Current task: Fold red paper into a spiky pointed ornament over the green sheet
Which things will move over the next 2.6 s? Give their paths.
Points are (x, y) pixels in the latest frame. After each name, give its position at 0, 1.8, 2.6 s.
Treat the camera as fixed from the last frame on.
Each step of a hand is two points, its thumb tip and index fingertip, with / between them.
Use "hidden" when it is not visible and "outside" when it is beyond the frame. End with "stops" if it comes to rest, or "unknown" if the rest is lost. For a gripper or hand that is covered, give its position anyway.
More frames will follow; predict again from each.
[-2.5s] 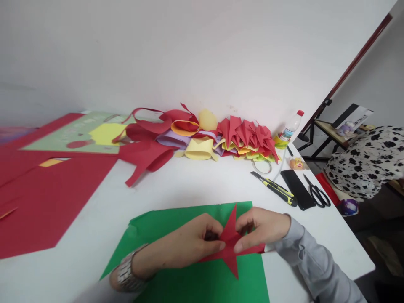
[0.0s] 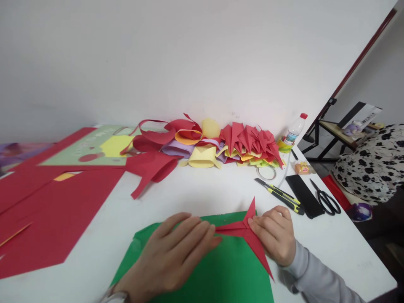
red spiky folded paper ornament: (247, 228) (233, 245) (237, 250)
left hand: (215, 235)/(219, 235) (227, 245)/(224, 252) (227, 246)/(231, 252)
right hand: (257, 226)/(249, 223) (235, 247)/(237, 249) (238, 238)/(239, 244)

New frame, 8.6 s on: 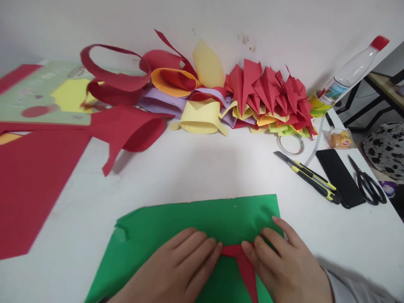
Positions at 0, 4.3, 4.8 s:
right hand: (253, 254)/(243, 247) (252, 264)/(240, 251) (255, 265)/(239, 250)

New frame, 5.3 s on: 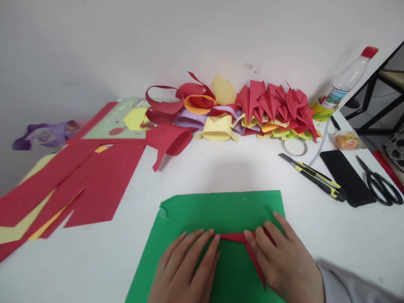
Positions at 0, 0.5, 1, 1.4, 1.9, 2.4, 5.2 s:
red spiky folded paper ornament: (242, 238) (243, 238) (247, 238) (251, 237) (264, 228) (276, 221) (269, 227)
left hand: (210, 252)/(220, 237) (220, 250)/(229, 239) (236, 244)/(237, 242) (238, 241)/(238, 243) (257, 230)/(256, 240) (267, 228)/(257, 233) unknown
right hand: (255, 246)/(245, 232) (254, 244)/(246, 232) (257, 242)/(246, 230) (259, 237)/(255, 232) (329, 186)/(303, 189) (321, 213)/(304, 187) (285, 244)/(285, 216)

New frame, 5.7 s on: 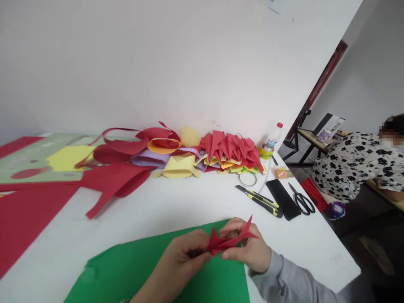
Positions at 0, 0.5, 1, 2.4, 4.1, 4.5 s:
red spiky folded paper ornament: (222, 242) (224, 244) (230, 234) (231, 225) (219, 246) (232, 237)
left hand: (217, 247)/(212, 263) (228, 258)/(222, 270) (229, 251)/(220, 277) (215, 235)/(213, 248) unknown
right hand: (218, 261)/(221, 233) (216, 252)/(226, 248) (223, 240)/(239, 243) (226, 234)/(232, 236) (221, 256)/(215, 251) (225, 242)/(232, 241)

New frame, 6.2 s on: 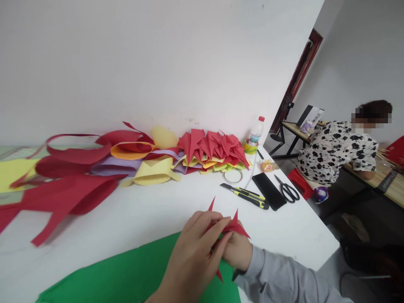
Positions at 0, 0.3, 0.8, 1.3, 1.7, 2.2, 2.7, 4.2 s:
red spiky folded paper ornament: (226, 228) (220, 230) (214, 229) (199, 220) (200, 216) (203, 218) (201, 216) (179, 235)
left hand: (225, 226)/(233, 220) (221, 238)/(235, 233) (233, 241)/(230, 261) (207, 242)/(207, 253) (206, 237)/(199, 250) (211, 236)/(206, 246) (212, 237)/(204, 248) (209, 228)/(208, 227)
right hand: (207, 242)/(196, 247) (214, 230)/(213, 235) (220, 248)/(213, 238) (214, 230)/(207, 228) (207, 244)/(208, 234) (212, 235)/(212, 228) (214, 237)/(210, 233) (213, 229)/(213, 233)

